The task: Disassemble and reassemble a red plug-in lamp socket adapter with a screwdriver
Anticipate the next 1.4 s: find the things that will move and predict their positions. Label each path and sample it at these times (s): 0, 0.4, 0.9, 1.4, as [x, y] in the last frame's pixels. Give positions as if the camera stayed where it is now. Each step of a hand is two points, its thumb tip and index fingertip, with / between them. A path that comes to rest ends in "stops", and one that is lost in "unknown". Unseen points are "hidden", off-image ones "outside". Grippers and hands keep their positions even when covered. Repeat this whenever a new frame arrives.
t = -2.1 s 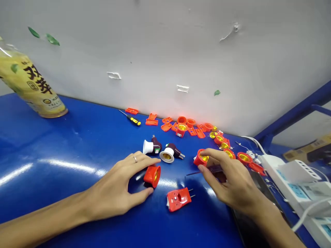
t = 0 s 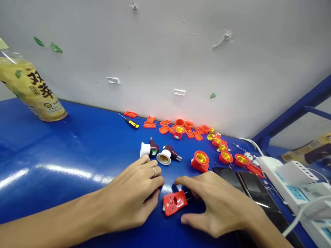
red-handled screwdriver: [189, 196] [203, 197] [218, 201] [201, 235]
red plug adapter body: [175, 203] [183, 197] [177, 229] outside
left hand: [158, 186]/[160, 196] [175, 207]/[177, 183] [170, 232]/[173, 221] outside/[181, 245]
right hand: [189, 216]/[178, 191] [193, 210]/[183, 198] [196, 204]/[188, 195] [252, 214]/[266, 243]

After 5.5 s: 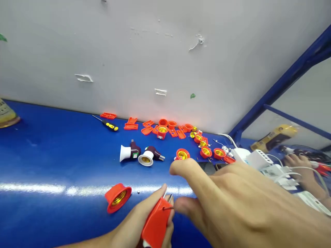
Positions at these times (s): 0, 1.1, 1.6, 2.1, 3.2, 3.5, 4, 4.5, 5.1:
red-handled screwdriver: [172, 208] [179, 203] [184, 201] hidden [196, 182] [199, 184] [189, 177] [186, 189] [183, 195]
red plug adapter body: hidden [158, 224] [159, 226] [159, 220] [152, 176] [154, 177] [148, 168] [148, 171] [149, 174]
right hand: [169, 245]/[187, 202] [188, 199]/[174, 173] [188, 189]/[172, 168] unknown

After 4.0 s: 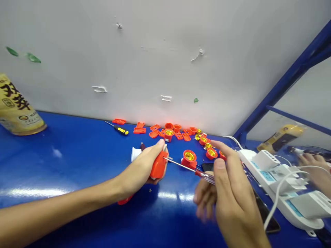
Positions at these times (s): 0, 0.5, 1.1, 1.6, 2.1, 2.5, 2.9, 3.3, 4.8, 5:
red-handled screwdriver: [197, 172] [194, 183] [192, 190] [188, 198] [188, 198] [195, 195] [213, 188] [232, 201] [206, 198] [200, 200]
red plug adapter body: [159, 165] [159, 168] [159, 172] [160, 170] [161, 168] [164, 170] [174, 193] [186, 220] [165, 233] [166, 227]
left hand: [169, 139]/[163, 167] [170, 139]/[164, 166] [174, 149]/[162, 168] [172, 168]/[157, 177] [171, 169]/[159, 173] [173, 180]/[160, 177] unknown
right hand: [216, 160]/[211, 144] [205, 178]/[199, 159] [205, 190]/[194, 179] [193, 204]/[186, 196] [194, 205]/[186, 197] [199, 202]/[194, 196] [216, 191]/[210, 191] [206, 214]/[208, 213] outside/[184, 218] [166, 247]/[188, 225]

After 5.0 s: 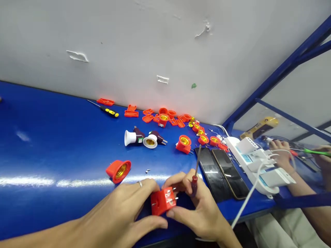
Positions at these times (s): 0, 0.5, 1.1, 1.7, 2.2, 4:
red-handled screwdriver: [195, 176] [188, 192] [190, 171] [193, 177] [196, 176] [206, 164]
red plug adapter body: [163, 201] [165, 200] [173, 199] [172, 199] [172, 203] [189, 195]
left hand: [163, 218]/[156, 206] [164, 214]/[173, 191] [177, 210]/[170, 209] [176, 212]/[163, 219] [177, 218]/[157, 222] unknown
right hand: [166, 217]/[184, 198] [166, 214]/[179, 202] [174, 191]/[180, 192] [175, 194]/[181, 195] [177, 199]/[185, 198] [197, 173]/[203, 180]

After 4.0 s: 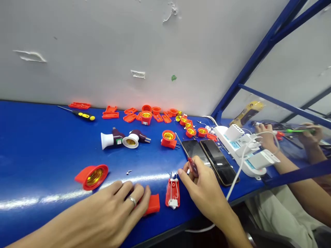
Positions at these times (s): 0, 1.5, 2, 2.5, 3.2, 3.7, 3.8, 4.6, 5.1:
red-handled screwdriver: [189, 158] [187, 175] [176, 181] [170, 183] [174, 191] [174, 189] [175, 187] [176, 205] [192, 218]
red plug adapter body: [173, 193] hidden hidden [161, 190] stops
white switch with wire and prong: [173, 203] [173, 203] [173, 203] [173, 203] [173, 203] [173, 203] [173, 203] [153, 192] [153, 192]
metal prong with short wire: [171, 178] [171, 178] hidden hidden hidden [167, 180] [168, 179] [164, 170] [164, 170]
right hand: [180, 168]/[187, 175] [185, 178]/[193, 196] [179, 188]/[178, 183] [180, 189]/[176, 185] [183, 189]/[168, 177] [185, 187]/[173, 182] [184, 183]/[173, 179] [183, 187]/[177, 193] [181, 198]/[177, 203]

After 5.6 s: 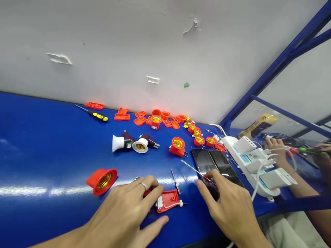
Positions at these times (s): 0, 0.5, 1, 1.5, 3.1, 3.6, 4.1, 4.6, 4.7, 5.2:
red-handled screwdriver: [203, 176] [191, 179] stops
red plug adapter body: [168, 200] [168, 198] [163, 205] hidden [165, 188] stops
white switch with wire and prong: [160, 203] [161, 206] hidden hidden [176, 208] [176, 208] [176, 208] [175, 209] [175, 209] [174, 213]
left hand: [159, 202]/[164, 194] [153, 207]/[157, 208] [145, 217]/[160, 206] [145, 214]/[159, 207] [160, 193]/[157, 183] [157, 203]/[167, 194] [158, 199]/[165, 201] [159, 201]/[167, 203] [159, 200]/[165, 204] [160, 200]/[167, 200]
right hand: [200, 181]/[205, 183] [158, 219]/[161, 208] [160, 205]/[157, 210] [152, 211]/[150, 209] unknown

